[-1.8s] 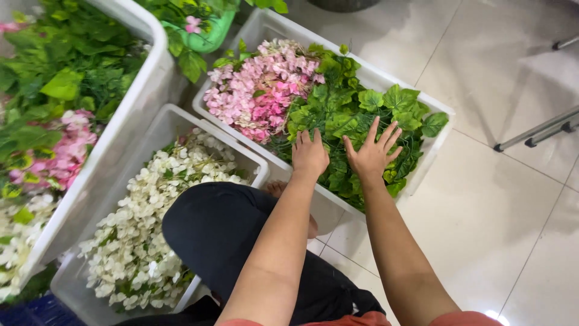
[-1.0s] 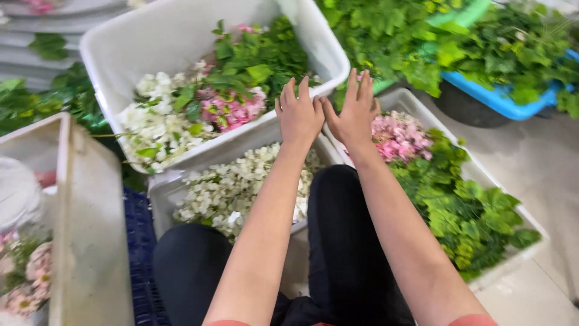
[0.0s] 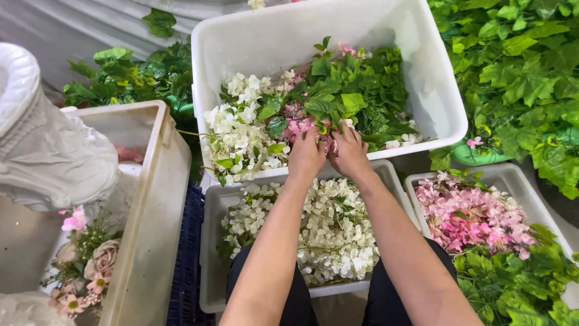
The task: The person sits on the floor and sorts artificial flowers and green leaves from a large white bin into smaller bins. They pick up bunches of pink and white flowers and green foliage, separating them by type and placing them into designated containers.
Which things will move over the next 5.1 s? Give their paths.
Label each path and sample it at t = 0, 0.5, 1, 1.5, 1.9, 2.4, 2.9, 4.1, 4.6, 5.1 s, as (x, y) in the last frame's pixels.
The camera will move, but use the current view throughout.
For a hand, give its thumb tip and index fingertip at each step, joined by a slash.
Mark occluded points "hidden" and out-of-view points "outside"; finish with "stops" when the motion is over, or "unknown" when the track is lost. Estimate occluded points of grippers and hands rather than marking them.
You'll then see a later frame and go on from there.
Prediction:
small green ivy sprig with yellow-green tips: (321, 110) (308, 104) (302, 117) (286, 109) (279, 112) (280, 117) (265, 119) (319, 61) (317, 67) (367, 88)
left hand: (321, 144)/(317, 129) (319, 139)/(312, 115) (307, 137)/(304, 134) (295, 118)/(291, 115) (284, 120)/(284, 116) (285, 122)/(288, 114) (268, 120)/(268, 114) (318, 125)/(318, 118) (313, 128)/(316, 126) (340, 146)/(343, 140)
right hand: (328, 150)/(331, 134) (327, 144)/(326, 116) (331, 146)/(323, 130) (337, 144)/(339, 130) (336, 144)/(339, 128) (323, 149)/(327, 135) (330, 141)/(329, 139) (322, 142)/(327, 142) (325, 141)/(326, 137) (351, 127)/(349, 126)

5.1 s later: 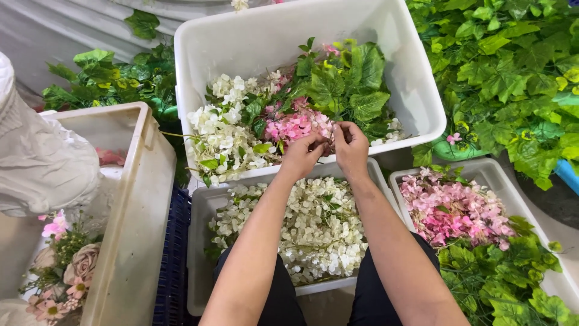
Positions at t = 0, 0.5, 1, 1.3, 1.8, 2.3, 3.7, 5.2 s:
small green ivy sprig with yellow-green tips: (351, 88) (377, 94) (530, 157) outside outside outside outside outside
left hand: (326, 145)/(329, 139) (349, 148)/(351, 142) (434, 185)/(435, 181) (501, 215)/(505, 216) (566, 299)/(567, 303) (515, 316)/(520, 321) outside (538, 301)/(534, 274)
right hand: (336, 126)/(334, 125) (358, 136)/(362, 136) (458, 177)/(454, 167) (535, 223)/(530, 216) outside/(577, 302) outside outside (557, 318)/outside

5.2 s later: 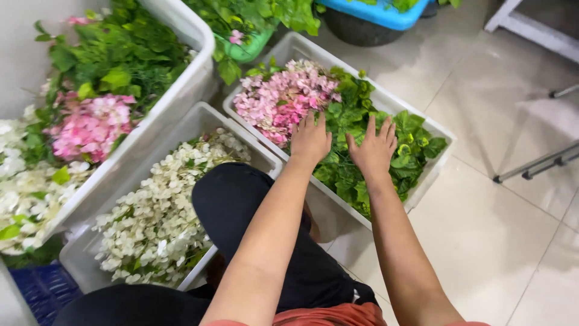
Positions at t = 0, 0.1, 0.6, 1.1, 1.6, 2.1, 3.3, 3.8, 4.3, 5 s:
large bunch of mixed green foliage: (122, 56) (122, 56) (122, 56) (123, 53) (135, 52) outside outside outside outside outside
long branching ivy stem with broad leaves: hidden hidden hidden hidden hidden hidden hidden (2, 117) outside outside
left hand: (330, 132)/(323, 114) (318, 121)/(305, 100) (167, 95)/(140, 77) (124, 80)/(116, 73) (140, 75)/(133, 75) (30, 20)/outside (52, 185)/(48, 177) (27, 162)/(33, 165) outside/(5, 154) (18, 139)/(16, 130)
right hand: (346, 134)/(373, 118) (331, 123)/(357, 104) (168, 96)/(179, 63) (127, 72)/(134, 66) (133, 61)/(149, 60) outside (62, 176)/(66, 156) (77, 160)/(68, 153) (66, 142)/(71, 133) (91, 114)/(92, 114)

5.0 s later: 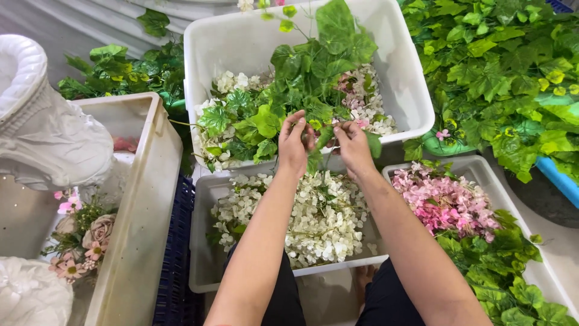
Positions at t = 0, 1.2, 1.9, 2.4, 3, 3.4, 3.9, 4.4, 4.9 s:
long branching ivy stem with broad leaves: (324, 59) (333, 67) (334, 62) (338, 68) (382, 86) (390, 92) stops
left hand: (302, 120)/(304, 114) (307, 131)/(316, 128) (301, 125)/(311, 118) (316, 129)/(323, 124) (343, 148)/(347, 144) stops
right hand: (338, 129)/(337, 129) (342, 129)/(340, 123) (346, 131)/(340, 130) (339, 135)/(342, 133) (357, 124)/(363, 103) (364, 123)/(375, 97) (363, 124)/(358, 99) (363, 123)/(357, 101) (362, 123)/(367, 97)

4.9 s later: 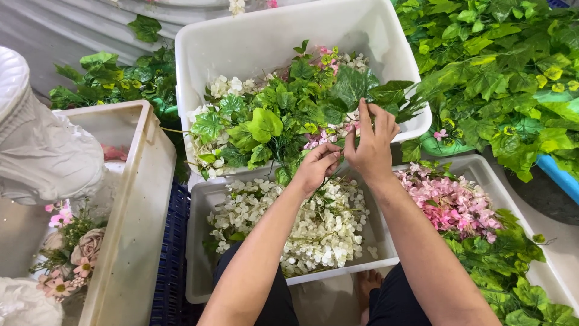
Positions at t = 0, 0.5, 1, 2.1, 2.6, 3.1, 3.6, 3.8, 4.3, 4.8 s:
long branching ivy stem with broad leaves: (380, 91) (376, 90) (377, 91) (372, 93) (372, 92) (370, 95) (370, 92) (370, 87) (354, 59) (351, 60)
left hand: (337, 154)/(340, 150) (337, 153)/(340, 149) (336, 153)/(341, 148) (335, 153)/(339, 149) (335, 152)/(339, 148) (334, 153)/(338, 148) (334, 151)/(339, 147) (331, 148)/(336, 144) (302, 131)/(309, 127) (302, 132)/(307, 129)
right hand: (355, 127)/(359, 100) (352, 128)/(357, 102) (347, 130)/(346, 105) (346, 135)/(349, 101) (348, 134)/(340, 108) (345, 128)/(349, 103) (343, 131)/(350, 102) (344, 129)/(345, 104) (361, 126)/(357, 120) (353, 123)/(351, 122)

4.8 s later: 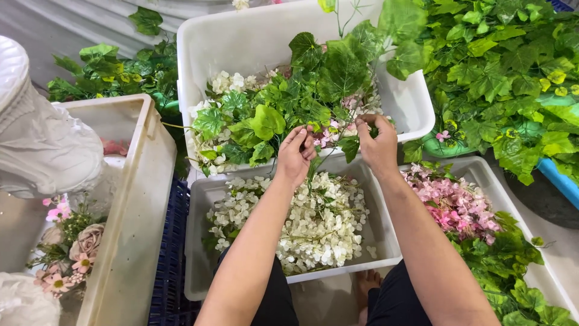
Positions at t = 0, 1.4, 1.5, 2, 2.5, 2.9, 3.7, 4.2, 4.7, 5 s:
long branching ivy stem with broad leaves: (357, 58) (344, 58) (344, 58) (368, 63) (369, 69) (370, 69) (363, 63) (366, 64) (348, 66) (341, 67)
left hand: (305, 130)/(311, 127) (296, 126)/(301, 123) (298, 127)/(303, 124) (309, 130)/(315, 127) (311, 132)/(317, 129) (312, 132)/(317, 129) (308, 131)/(314, 126) (312, 133)/(317, 130) (295, 129)/(300, 123) (290, 131)/(294, 125)
right hand: (357, 122)/(355, 120) (357, 132)/(359, 135) (355, 135)/(357, 139) (377, 120)/(393, 105) (366, 114)/(382, 96) (372, 111)/(372, 105) (365, 117)/(371, 108) (346, 124)/(351, 120) (353, 126)/(354, 121) (353, 123)/(350, 119)

